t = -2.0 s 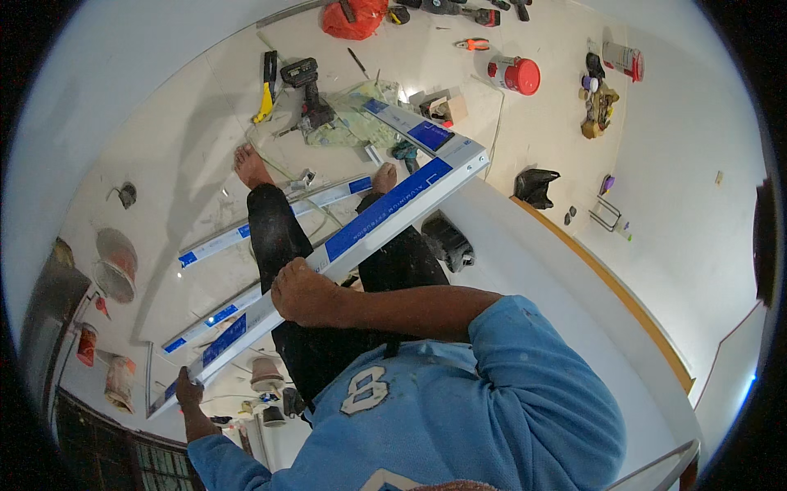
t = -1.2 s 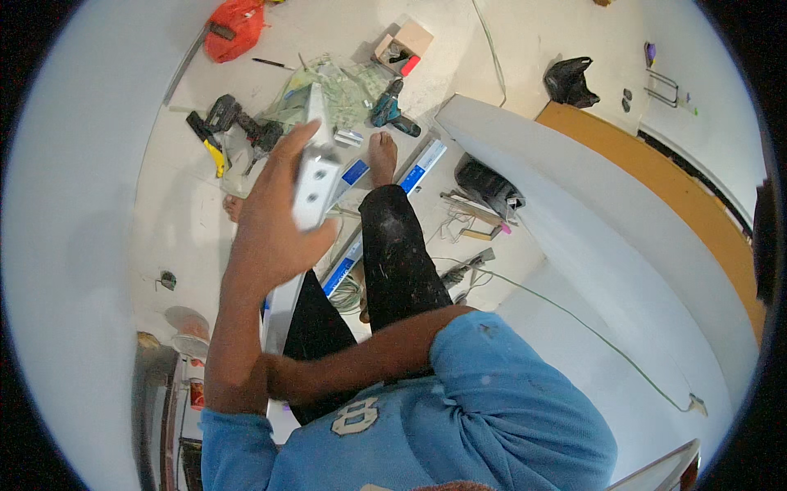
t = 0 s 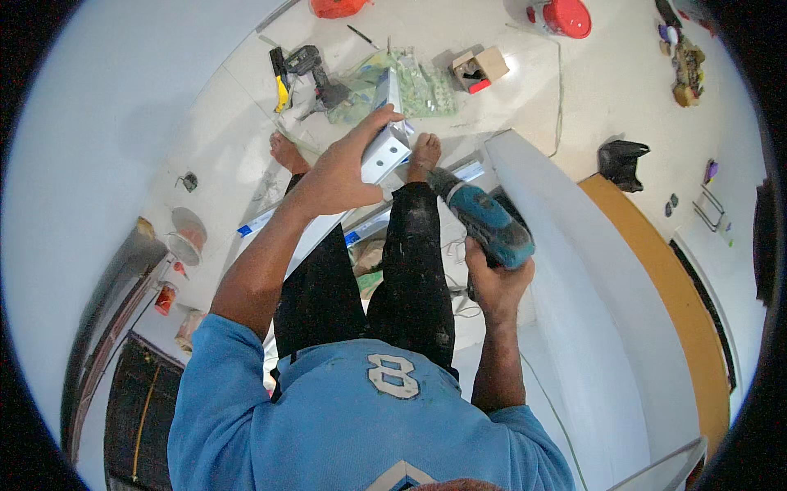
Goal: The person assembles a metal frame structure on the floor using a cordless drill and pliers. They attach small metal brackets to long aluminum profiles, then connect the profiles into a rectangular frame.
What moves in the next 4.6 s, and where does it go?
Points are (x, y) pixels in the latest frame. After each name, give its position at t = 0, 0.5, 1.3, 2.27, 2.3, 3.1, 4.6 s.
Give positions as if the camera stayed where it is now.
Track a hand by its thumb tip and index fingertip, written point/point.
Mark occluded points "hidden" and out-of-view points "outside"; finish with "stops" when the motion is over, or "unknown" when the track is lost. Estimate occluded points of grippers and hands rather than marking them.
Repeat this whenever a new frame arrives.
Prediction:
long aluminum profile with blue-white film and attached end piece: (314, 236) (329, 234) (334, 243) (232, 318) stops
short aluminum profile with blue-white film: (389, 96) (373, 103) (370, 105) stops
teal cordless drill: (487, 223) (468, 259) (465, 250) (476, 272) (479, 267) (483, 260) (454, 267)
left hand: (371, 183)/(400, 112) (387, 192)/(407, 120) (397, 191)/(413, 125) (400, 199)/(416, 133) (401, 198)/(416, 133) (405, 192)/(420, 130) (407, 194)/(423, 135)
right hand: (465, 246)/(487, 219) (447, 289)/(487, 235) (432, 282)/(474, 208) (437, 298)/(481, 231) (437, 298)/(480, 231) (460, 293)/(479, 207) (436, 296)/(454, 215)

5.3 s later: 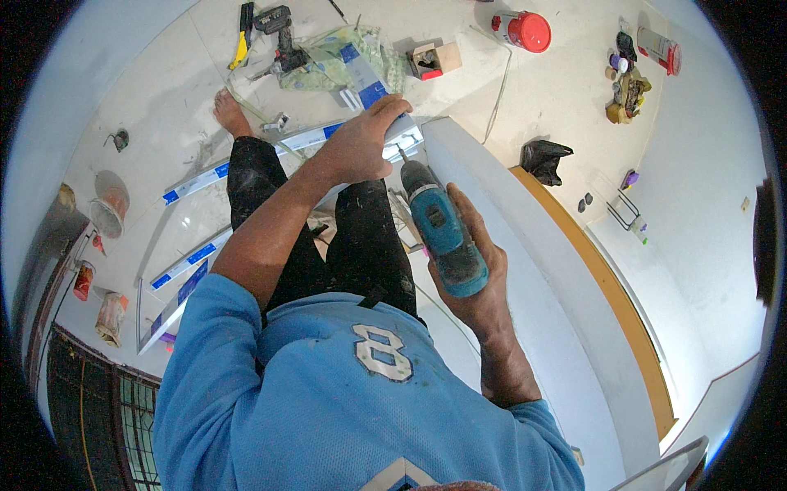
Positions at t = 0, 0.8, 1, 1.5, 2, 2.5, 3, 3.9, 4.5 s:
long aluminum profile with blue-white film and attached end piece: (194, 282) (308, 196) (280, 206) (271, 189) (199, 116) (192, 89) (217, 62) (247, 19) (240, 26)
short aluminum profile with blue-white film: (364, 79) (379, 74) (385, 78) (374, 67) (319, 46) (394, 69) (407, 98) (430, 78) (612, 66)
teal cordless drill: (441, 230) (433, 180) (387, 110) (378, 81) stops
left hand: (384, 161)/(406, 107) (369, 156)/(397, 100) (354, 153)/(387, 96) (337, 151)/(362, 81) (279, 79)/(262, 46) (273, 38)/(268, 24) (281, 26)/(276, 17) (263, 30)/(253, 5) (447, 133)/(458, 77)
right hand: (425, 256)/(453, 187) (433, 204)/(460, 156) (397, 120)/(405, 91) (351, 75)/(378, 43) (323, 60)/(339, 37) (383, 97)/(405, 83) (391, 118)/(410, 108) (408, 101)/(431, 103) (639, 55)/(623, 63)

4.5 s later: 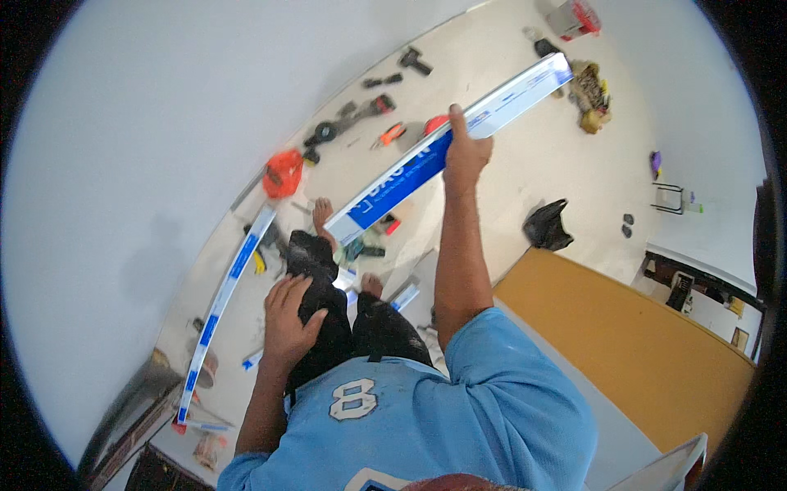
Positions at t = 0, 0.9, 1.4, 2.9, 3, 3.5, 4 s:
short aluminum profile with blue-white film: (449, 145) (370, 37) (343, 194) (451, 215) (451, 224) (423, 225) (425, 208)
left hand: (319, 315)/(307, 282) (344, 6)/outside (299, 220)/(300, 238) (423, 207)/(415, 203) (424, 220)/(417, 217) (410, 224)/(404, 224) (411, 198)/(401, 198)
right hand: (453, 111)/(464, 124) (338, 81)/(359, 50) (409, 139)/(381, 116) (494, 212)/(492, 222) (463, 207)/(462, 220) (287, 186)/(282, 184) (304, 209)/(299, 215)

